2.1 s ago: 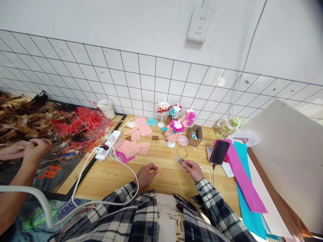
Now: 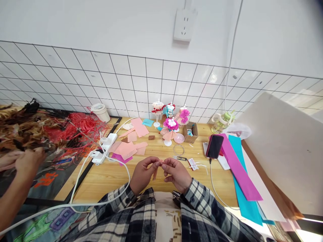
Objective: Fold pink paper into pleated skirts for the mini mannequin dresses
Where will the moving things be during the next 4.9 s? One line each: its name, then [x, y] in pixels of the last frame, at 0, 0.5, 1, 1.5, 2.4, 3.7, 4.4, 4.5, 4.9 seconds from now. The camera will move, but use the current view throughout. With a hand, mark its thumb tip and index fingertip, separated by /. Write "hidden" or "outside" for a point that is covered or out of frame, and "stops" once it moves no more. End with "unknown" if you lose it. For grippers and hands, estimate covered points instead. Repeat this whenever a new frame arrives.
pleated pink paper skirt: [156, 171] [164, 176] [161, 173] [153, 170] [157, 176] [158, 170] [162, 163] [160, 161] [150, 162]
left hand: [150, 161]/[151, 162] [152, 172]/[156, 175] [151, 171]/[154, 175] [150, 158]/[150, 161] [150, 162]/[153, 171] [145, 158]/[149, 159] [149, 160]/[153, 156] [147, 159]/[151, 155] [139, 164]/[141, 164]
right hand: [153, 165]/[154, 164] [153, 172]/[154, 172] [154, 167]/[153, 168] [151, 161]/[149, 160] [152, 164]/[153, 165] [154, 158]/[153, 159] [159, 150]/[158, 147] [161, 149]/[159, 146] [180, 160]/[179, 158]

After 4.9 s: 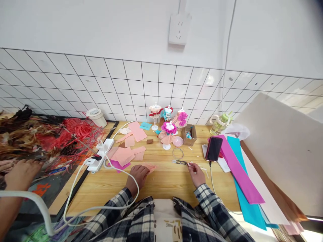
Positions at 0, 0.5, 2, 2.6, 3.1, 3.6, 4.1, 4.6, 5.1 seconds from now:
left hand: [138, 170]/[140, 171] [135, 179]/[142, 170] [141, 183]/[145, 183] [149, 164]/[154, 176] [156, 175]/[155, 178] [154, 175]/[153, 178] [153, 175]/[152, 178] [154, 178]/[154, 183] [156, 175]/[156, 178]
right hand: [180, 165]/[179, 163] [191, 172]/[189, 169] unknown

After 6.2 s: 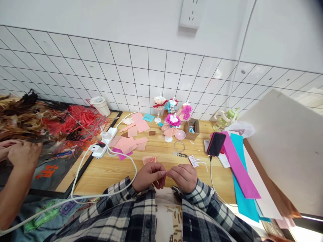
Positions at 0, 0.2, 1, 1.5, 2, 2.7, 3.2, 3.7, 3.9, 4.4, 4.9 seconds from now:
small white tape strip: hidden hidden hidden [165, 175] [164, 171] [163, 169] [163, 172] [162, 169] [170, 157] [176, 147] [181, 138]
left hand: [159, 170]/[155, 177] [159, 173]/[155, 179] [159, 171]/[156, 179] [158, 171]/[154, 175] [154, 168]/[151, 173] [153, 165]/[149, 170] [153, 171]/[152, 176] [150, 170]/[151, 174] [148, 174]/[148, 176] [138, 177]/[136, 181] [140, 172]/[139, 177]
right hand: [161, 174]/[158, 172] [160, 176]/[157, 174] [161, 177]/[157, 176] [161, 177]/[157, 176] [162, 165]/[161, 166] [169, 158]/[164, 148] [155, 169]/[169, 147] [155, 167]/[170, 148] [165, 154]/[179, 140] [188, 125]/[201, 116] [179, 133]/[176, 133]

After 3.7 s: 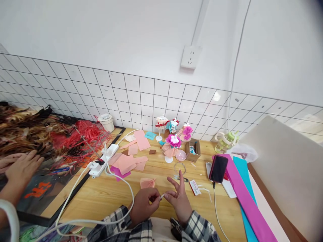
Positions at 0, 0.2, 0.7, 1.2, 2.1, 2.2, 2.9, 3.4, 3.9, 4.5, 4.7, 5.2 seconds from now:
pleated pink paper skirt: [147, 184] [147, 184] [147, 184] [147, 184] [149, 193] [149, 192] [160, 197] [164, 205] [165, 203] [163, 209] [162, 209] [164, 199]
small white tape strip: [162, 196] [171, 182] [177, 171] [183, 161] [175, 188] [175, 188] [169, 192] [168, 186] hidden hidden hidden hidden
left hand: [150, 197]/[151, 202] [147, 201]/[146, 204] [136, 204]/[133, 210] [138, 198]/[136, 205] [145, 179]/[143, 180] [144, 178]/[142, 179] [151, 182]/[151, 181] [161, 187]/[159, 186] [160, 184]/[158, 186] [160, 189]/[160, 190] [161, 191]/[160, 194] [156, 184]/[160, 185]
right hand: [155, 194]/[171, 172] [166, 178]/[180, 163] [190, 147]/[202, 138] [180, 156]/[177, 155] [166, 185]/[166, 185] [167, 185]/[165, 184] [161, 189]/[159, 189] [160, 185]/[158, 183] [163, 187]/[158, 182] [160, 187]/[160, 183] [161, 188]/[161, 182] [164, 184]/[163, 185]

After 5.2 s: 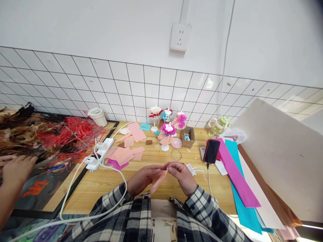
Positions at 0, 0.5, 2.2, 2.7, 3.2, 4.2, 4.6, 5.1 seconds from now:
pleated pink paper skirt: [159, 179] [164, 179] [184, 154] [174, 145] [173, 148] [177, 154] [182, 159] [180, 157]
mini mannequin with magenta and peach dress: [167, 134] [167, 134] [162, 134] [168, 133] [171, 136] [176, 140] [180, 144] [178, 142]
left hand: [151, 168]/[156, 168] [154, 171]/[155, 172] [154, 147]/[155, 147] [156, 158]/[155, 165] [156, 162]/[153, 173] [157, 167]/[154, 177] [158, 169]/[153, 180] [159, 170]/[154, 182]
right hand: [158, 167]/[158, 168] [157, 166]/[155, 163] [183, 146]/[181, 147] [167, 134]/[167, 134] [167, 136]/[167, 136] [175, 138]/[176, 138] [174, 141]/[175, 143] [176, 139]/[178, 143]

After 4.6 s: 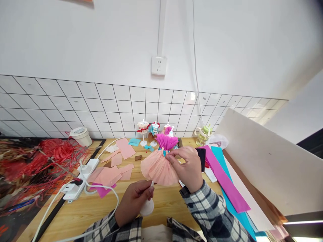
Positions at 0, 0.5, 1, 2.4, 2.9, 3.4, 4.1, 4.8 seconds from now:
pleated pink paper skirt: [165, 171] [163, 169] [160, 162] [151, 168] [152, 160] [151, 158] stops
mini mannequin with magenta and peach dress: [164, 156] [162, 155] [155, 150] [151, 157] [153, 152] stops
flat pink paper sheet: [126, 172] [126, 172] [126, 172] [126, 172] [126, 172] [126, 172] [126, 172] [148, 189]
left hand: [145, 185]/[141, 198] [146, 186]/[142, 200] [144, 181]/[144, 192] [136, 181]/[137, 188] [126, 199]/[125, 186] [129, 201]/[127, 186] [121, 192]/[122, 181] [138, 204]/[140, 205]
right hand: [157, 154]/[159, 156] [158, 153]/[161, 155] [145, 176]/[147, 163] unknown

